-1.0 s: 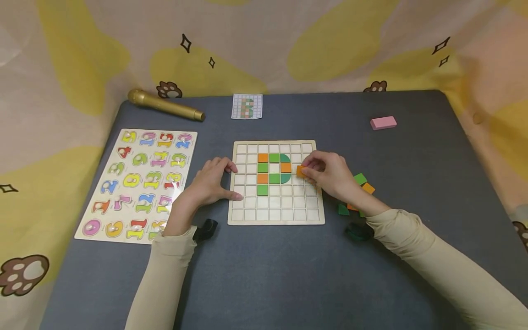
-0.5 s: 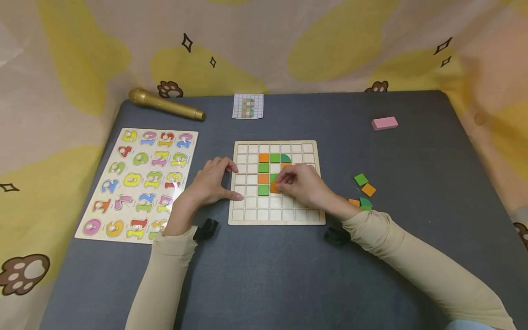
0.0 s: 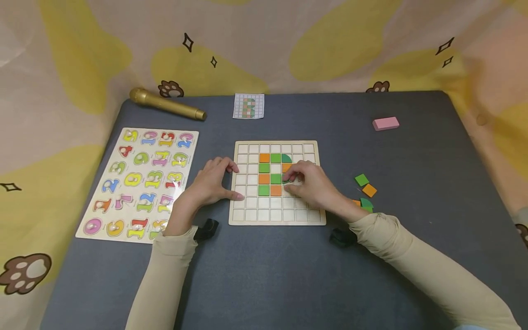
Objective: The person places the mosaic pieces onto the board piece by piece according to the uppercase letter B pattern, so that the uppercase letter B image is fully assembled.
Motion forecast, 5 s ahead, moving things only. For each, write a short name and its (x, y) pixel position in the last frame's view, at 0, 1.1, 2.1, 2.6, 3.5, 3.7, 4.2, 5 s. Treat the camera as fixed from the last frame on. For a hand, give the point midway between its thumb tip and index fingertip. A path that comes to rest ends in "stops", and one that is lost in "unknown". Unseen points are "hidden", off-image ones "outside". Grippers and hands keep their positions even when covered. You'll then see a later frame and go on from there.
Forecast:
teal quarter-circle tile: (366, 203) (366, 203) (352, 190) (339, 188) (294, 185) (289, 188) stops
right hand: (282, 185) (358, 179) (351, 184) (335, 185) (293, 185) (286, 188) (293, 188) (356, 179)

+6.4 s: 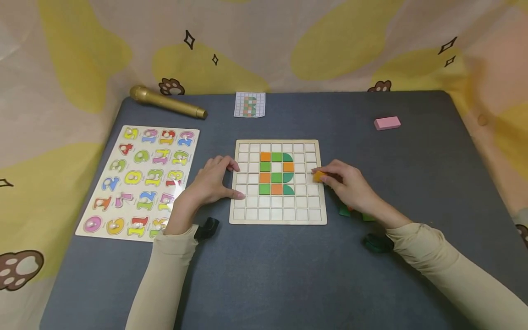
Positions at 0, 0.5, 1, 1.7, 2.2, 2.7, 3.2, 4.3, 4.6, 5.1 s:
orange square tile: (318, 176) (269, 196) (265, 201) stops
green square tile: (356, 181) (356, 181) (356, 181) (356, 181) (356, 181) (353, 180) (331, 177) (288, 202) stops
right hand: (314, 177) (266, 196) (263, 201) (322, 171) (352, 168) (350, 181) (327, 178) (286, 201) (298, 198) (334, 201)

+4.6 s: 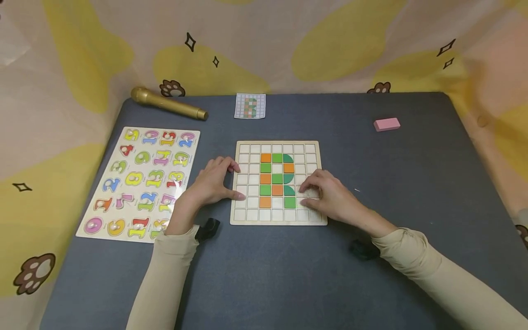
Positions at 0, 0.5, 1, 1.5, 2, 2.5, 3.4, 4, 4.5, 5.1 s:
green square tile: (369, 216) (369, 216) (369, 216) (354, 203) (339, 188) (280, 209) (265, 214) stops
orange square tile: (351, 204) (351, 204) (351, 204) (351, 204) (351, 204) (351, 204) (351, 204) (351, 204) (329, 193) (294, 207)
right hand: (299, 198) (335, 201) (358, 208) (349, 208) (331, 194) (278, 210) (282, 208) (326, 195) (329, 190) (293, 207)

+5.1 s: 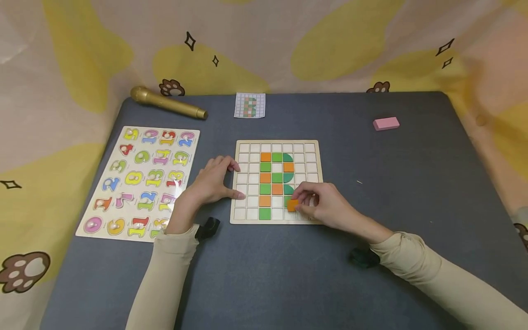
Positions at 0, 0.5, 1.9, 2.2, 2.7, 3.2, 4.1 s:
orange square tile: (294, 205) (278, 214) stops
teal quarter-circle tile: (343, 212) (343, 212) (341, 211) (332, 198) (295, 206) (290, 213) (288, 213)
right hand: (293, 206) (274, 214) (336, 212) (328, 200) (292, 204) (288, 212) (287, 212)

